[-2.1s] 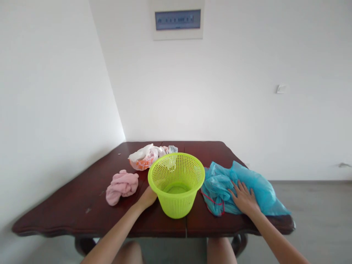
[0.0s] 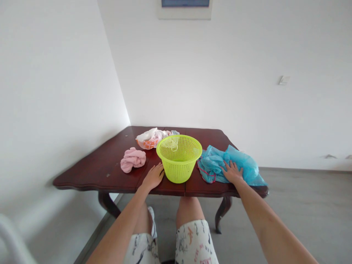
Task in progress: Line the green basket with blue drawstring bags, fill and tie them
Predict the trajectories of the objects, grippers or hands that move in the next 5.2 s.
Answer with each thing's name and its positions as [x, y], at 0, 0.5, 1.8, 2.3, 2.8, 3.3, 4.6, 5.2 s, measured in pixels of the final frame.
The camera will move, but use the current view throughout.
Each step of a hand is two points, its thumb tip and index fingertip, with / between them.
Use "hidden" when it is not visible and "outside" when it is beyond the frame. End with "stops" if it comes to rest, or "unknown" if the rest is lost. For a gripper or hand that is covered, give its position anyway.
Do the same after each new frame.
blue drawstring bag: [235, 165] [235, 165] [235, 165] [235, 165] [235, 165] [235, 165] [235, 165] [224, 166]
right hand: [221, 166]/[224, 161] [221, 166]/[225, 161] [222, 167]/[225, 162] [222, 167]/[225, 162] [220, 170]/[224, 164] [221, 170]/[224, 165] [221, 155]/[221, 147] [224, 156]/[222, 159]

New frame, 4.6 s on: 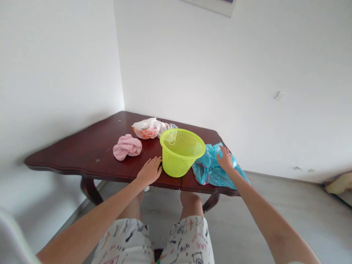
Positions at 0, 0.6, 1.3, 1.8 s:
blue drawstring bag: [221, 167] [218, 165] [261, 202] [197, 247]
right hand: [218, 155]/[218, 148] [223, 156]/[219, 159] [235, 205]/[231, 205] outside

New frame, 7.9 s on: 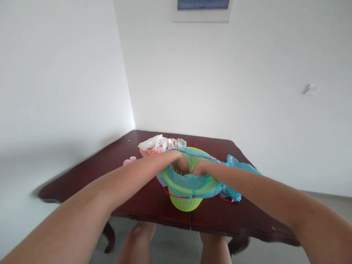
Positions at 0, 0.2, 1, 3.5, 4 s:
blue drawstring bag: hidden [189, 177] [189, 186] stops
white and orange plastic bag: [153, 145] [153, 145] [153, 145] [199, 229] outside

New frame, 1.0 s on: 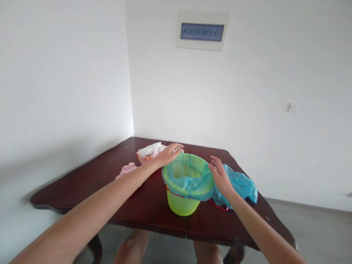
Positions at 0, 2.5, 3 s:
white and orange plastic bag: [150, 153] [196, 229] outside
left hand: [182, 154]/[185, 150] outside/[182, 238] unknown
right hand: [208, 166]/[206, 158] outside/[196, 226] outside/[218, 232]

